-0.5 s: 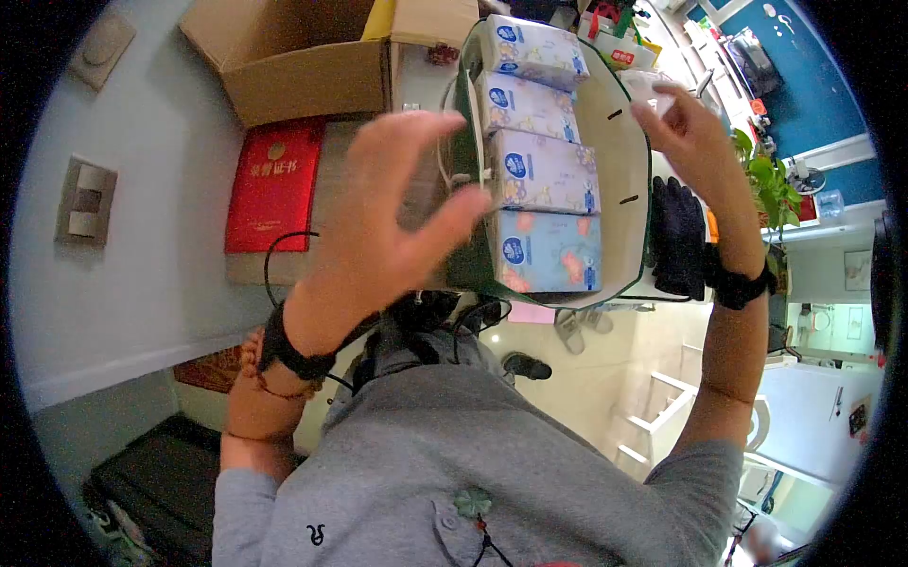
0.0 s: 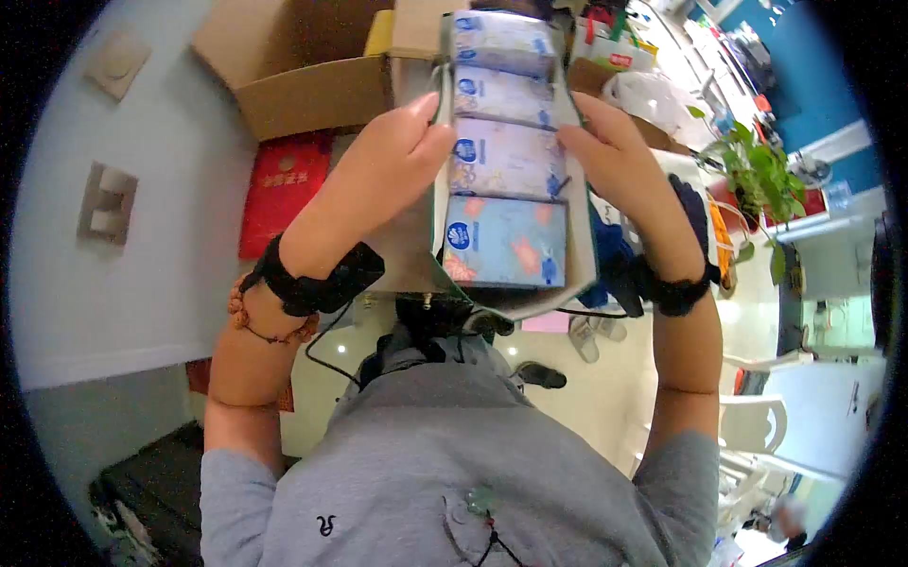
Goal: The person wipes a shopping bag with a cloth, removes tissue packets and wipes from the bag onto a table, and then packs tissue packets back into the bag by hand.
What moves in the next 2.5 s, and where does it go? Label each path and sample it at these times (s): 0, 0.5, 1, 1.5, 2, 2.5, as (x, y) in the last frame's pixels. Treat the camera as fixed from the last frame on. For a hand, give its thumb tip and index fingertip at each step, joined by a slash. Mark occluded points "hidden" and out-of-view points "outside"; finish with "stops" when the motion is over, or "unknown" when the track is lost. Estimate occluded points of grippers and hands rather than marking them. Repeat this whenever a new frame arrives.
green shopping bag filled with tissue packets: (508, 167) (217, 219) (195, 213) (198, 211) (205, 205) (215, 203)
left hand: (443, 128)/(443, 125) (163, 129)/(182, 100) (138, 204)/(140, 173) (268, 279)/(187, 295) (265, 259)/(190, 275) (268, 263)/(194, 283)
right hand: (559, 128)/(547, 104) (251, 83)/(262, 86) (191, 165)/(221, 143) (227, 213)/(261, 144) (254, 213)/(269, 160) (546, 241)/(558, 219)

